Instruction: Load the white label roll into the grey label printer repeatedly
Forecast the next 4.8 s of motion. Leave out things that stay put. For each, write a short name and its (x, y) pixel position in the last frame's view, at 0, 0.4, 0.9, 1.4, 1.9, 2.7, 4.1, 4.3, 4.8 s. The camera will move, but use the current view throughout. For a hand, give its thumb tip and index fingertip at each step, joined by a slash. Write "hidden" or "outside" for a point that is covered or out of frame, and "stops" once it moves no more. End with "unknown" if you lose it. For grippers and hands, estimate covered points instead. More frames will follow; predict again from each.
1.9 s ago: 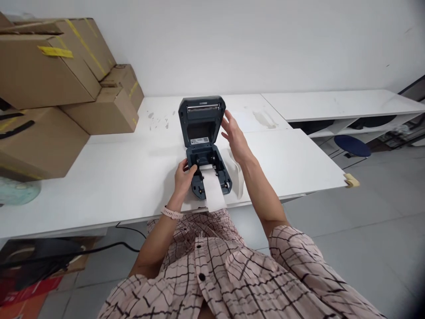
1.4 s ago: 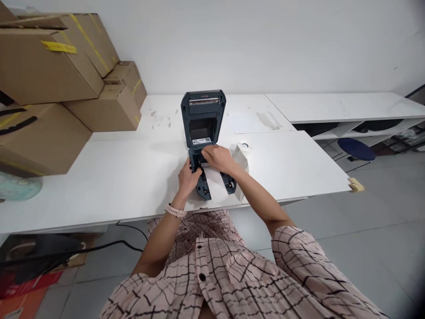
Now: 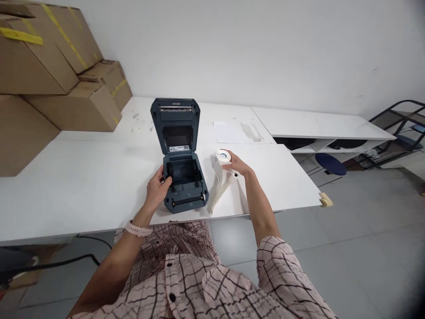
grey label printer: (181, 158) (184, 156) (184, 155) (183, 156) (182, 156) (180, 153) (188, 176) stops
large white label roll: (223, 160) (206, 166) (179, 174) (177, 174) (178, 172) (181, 172) (190, 222) stops
left hand: (171, 177)/(165, 164) (171, 177)/(166, 164) (170, 178)/(165, 165) (169, 177)/(165, 165) (171, 183)/(167, 173) (188, 223)/(195, 210) (169, 198)/(164, 192) (185, 218)/(179, 227) (177, 216)/(169, 229)

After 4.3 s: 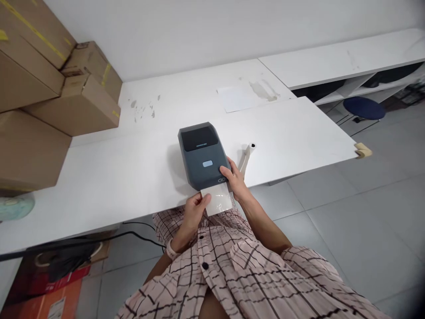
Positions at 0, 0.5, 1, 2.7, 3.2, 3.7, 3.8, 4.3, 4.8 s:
grey label printer: (204, 156) (202, 156) (202, 156) (196, 135) stops
large white label roll: (217, 198) (216, 200) (215, 199) (229, 126) (227, 132) stops
small white label roll: (252, 148) (252, 148) (252, 148) (252, 148) (252, 148) (237, 141) (206, 147) (194, 161) (196, 160)
left hand: (211, 195)/(207, 204) (203, 195)/(198, 207) (184, 180)/(181, 164) (189, 159)/(180, 142) (188, 160)/(180, 143) (189, 160)/(182, 141) (189, 160)/(181, 142) (189, 159)/(181, 143) (194, 157)/(183, 145)
right hand: (220, 165)/(222, 155) (208, 161)/(220, 137) (222, 157)/(222, 143) (232, 133)/(217, 103) (244, 138)/(240, 115) (234, 151)/(220, 139) (209, 154)/(198, 145) (202, 172)/(195, 173) (211, 181)/(200, 179)

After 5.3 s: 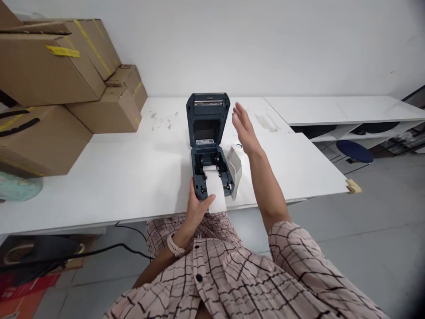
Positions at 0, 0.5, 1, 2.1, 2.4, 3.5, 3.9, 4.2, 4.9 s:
grey label printer: (209, 149) (214, 162) (212, 167) (212, 168) (211, 167) (208, 146) (209, 144) (208, 147) (207, 148)
small white label roll: (210, 169) (210, 169) (210, 169) (218, 204) (218, 204) (210, 169) (208, 171) (263, 168) (252, 161)
left hand: (215, 193)/(194, 176) (197, 185)/(189, 173) (208, 180)/(198, 168) (220, 201)/(215, 213) (217, 204)/(213, 217) (202, 167)/(194, 151) (197, 170)/(193, 149) stops
right hand: (233, 117)/(230, 102) (232, 154)/(226, 144) (225, 175)/(227, 164) (226, 174)/(227, 163) (218, 172)/(229, 152) (216, 134)/(217, 123) (204, 172)/(200, 172) (260, 174)/(252, 163) (249, 156)/(249, 139)

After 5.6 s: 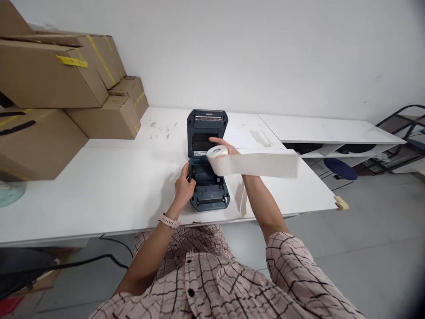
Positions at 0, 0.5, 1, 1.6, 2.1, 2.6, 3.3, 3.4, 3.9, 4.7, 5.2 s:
grey label printer: (207, 161) (207, 157) (207, 159) (206, 156) (209, 178) (209, 178) (211, 180) (213, 179) (210, 184) (207, 169) (205, 161)
large white label roll: (218, 159) (204, 173) (205, 174) (215, 221) (215, 221) (215, 221) (217, 224) (216, 225) (204, 175) stops
left hand: (192, 180)/(189, 161) (194, 180)/(189, 161) (196, 179)/(190, 169) (203, 195)/(191, 180) (191, 191)/(182, 180) (202, 195)/(193, 181) (216, 220)/(216, 223) (215, 222)/(215, 224) (194, 212)/(189, 202) (187, 171)/(186, 160) (194, 180)/(190, 167)
right hand: (216, 158)/(209, 141) (198, 184)/(192, 164) (206, 205)/(201, 191) (233, 108)/(222, 103) (222, 184)/(227, 170) (222, 189)/(224, 176) (223, 190)/(229, 173) (222, 193)/(224, 174) (211, 205)/(213, 190) (235, 154)/(238, 138) (213, 135)/(223, 111)

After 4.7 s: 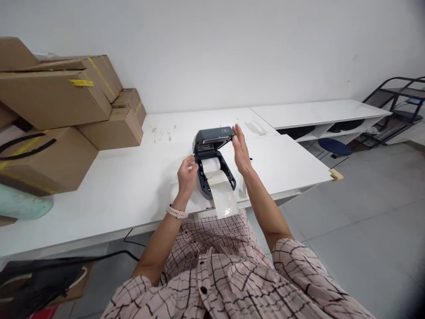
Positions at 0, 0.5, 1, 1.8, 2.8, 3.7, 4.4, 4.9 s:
large white label roll: (211, 166) (211, 166) (212, 167) (235, 153) stops
small white label roll: (252, 161) (252, 161) (252, 161) (252, 161) (212, 169) stops
left hand: (197, 163)/(194, 153) (202, 172)/(197, 162) (202, 173)/(198, 162) (201, 173)/(196, 163) (202, 172)/(197, 162) (207, 167)/(194, 160) (207, 167)/(196, 159) (208, 166)/(198, 159)
right hand: (236, 140)/(237, 127) (215, 127)/(221, 106) (210, 174)/(200, 164) (237, 157)/(234, 146) (211, 171)/(202, 167) (219, 187)/(213, 184) (215, 193)/(209, 186) (215, 193)/(209, 186)

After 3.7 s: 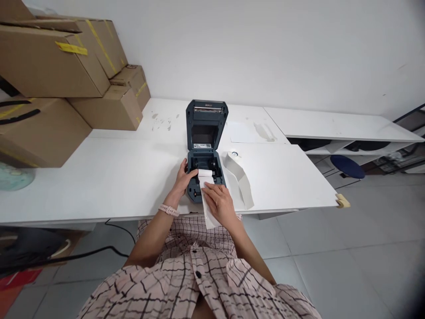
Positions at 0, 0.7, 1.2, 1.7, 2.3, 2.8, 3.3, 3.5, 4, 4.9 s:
grey label printer: (205, 152) (205, 150) (206, 150) (206, 152) (206, 171) (205, 172) (206, 172) (207, 172) (210, 167) (204, 151)
small white label roll: (205, 174) (204, 174) (205, 173) (210, 207) (210, 207) (210, 207) (210, 207) (210, 207) (209, 194) (205, 170)
left hand: (198, 168)/(187, 157) (199, 169)/(189, 157) (199, 168)/(191, 157) (208, 197)/(187, 178) (198, 181)/(186, 169) (194, 199)/(190, 195) unknown
right hand: (205, 194)/(200, 189) (200, 199)/(196, 190) (200, 200)/(195, 190) (238, 101)/(225, 96) (218, 179)/(223, 167) (219, 179)/(222, 168) (214, 178)/(224, 163) (209, 176)/(223, 158) (232, 174)/(230, 159) (203, 166)/(201, 165)

